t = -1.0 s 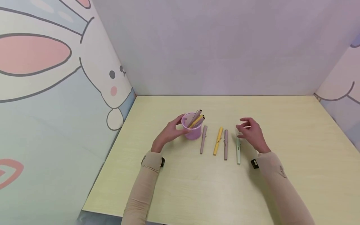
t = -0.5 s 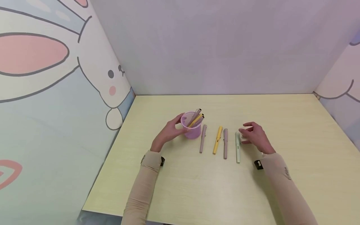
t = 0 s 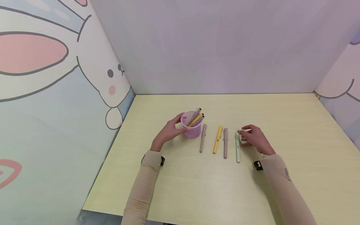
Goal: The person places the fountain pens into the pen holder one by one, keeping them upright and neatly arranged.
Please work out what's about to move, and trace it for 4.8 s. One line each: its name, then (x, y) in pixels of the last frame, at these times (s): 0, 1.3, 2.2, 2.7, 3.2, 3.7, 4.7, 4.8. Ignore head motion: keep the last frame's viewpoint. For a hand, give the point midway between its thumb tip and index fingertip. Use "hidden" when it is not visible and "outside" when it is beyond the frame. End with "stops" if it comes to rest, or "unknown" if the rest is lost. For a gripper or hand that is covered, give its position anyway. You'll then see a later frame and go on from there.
pale green fountain pen: (238, 147) (237, 147) (238, 145) (237, 137) (236, 129) (228, 122) (210, 114) (209, 114)
right hand: (242, 130) (239, 135) (241, 133) (241, 123) (241, 116) (237, 110) (218, 104) (217, 104)

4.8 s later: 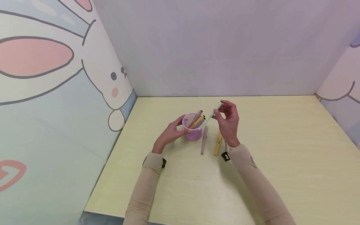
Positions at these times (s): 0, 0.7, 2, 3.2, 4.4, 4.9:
pale green fountain pen: (210, 116) (203, 117) (200, 124) stops
right hand: (219, 106) (211, 109) (227, 115) (235, 128) (231, 130) (229, 132)

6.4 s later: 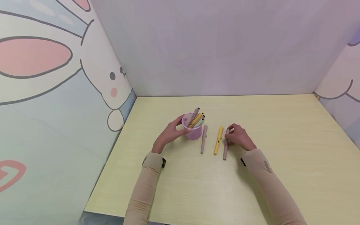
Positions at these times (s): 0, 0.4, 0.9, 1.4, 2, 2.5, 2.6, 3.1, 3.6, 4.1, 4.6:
mauve fountain pen: (226, 144) (226, 144) (227, 142) (227, 136) (225, 127) (220, 122) (218, 121) (214, 115) (207, 115) (203, 114) (196, 121)
right hand: (228, 134) (229, 134) (230, 131) (231, 124) (231, 116) (226, 111) (225, 110) (222, 106) (215, 106) (209, 108) (217, 110)

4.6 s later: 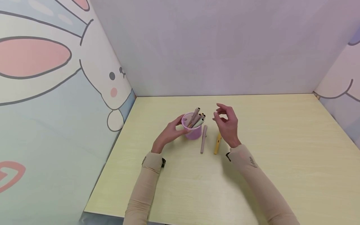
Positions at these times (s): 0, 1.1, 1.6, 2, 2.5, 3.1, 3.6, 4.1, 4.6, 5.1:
right hand: (217, 110) (231, 117) (230, 127) (228, 129) (225, 130) (222, 131) (221, 132) (221, 133) (222, 132) (225, 131)

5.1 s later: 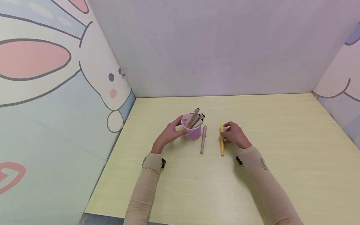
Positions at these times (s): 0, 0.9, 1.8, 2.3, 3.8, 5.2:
yellow fountain pen: (222, 140) (224, 128) (218, 116) (210, 115) (185, 120) (185, 120)
right hand: (224, 131) (227, 118) (224, 108) (216, 107) (217, 114) (209, 127)

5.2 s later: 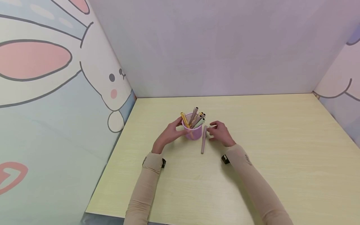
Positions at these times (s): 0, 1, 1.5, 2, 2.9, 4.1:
mauve fountain pen: (204, 140) (204, 140) (204, 140) (203, 140) (206, 143) (212, 138)

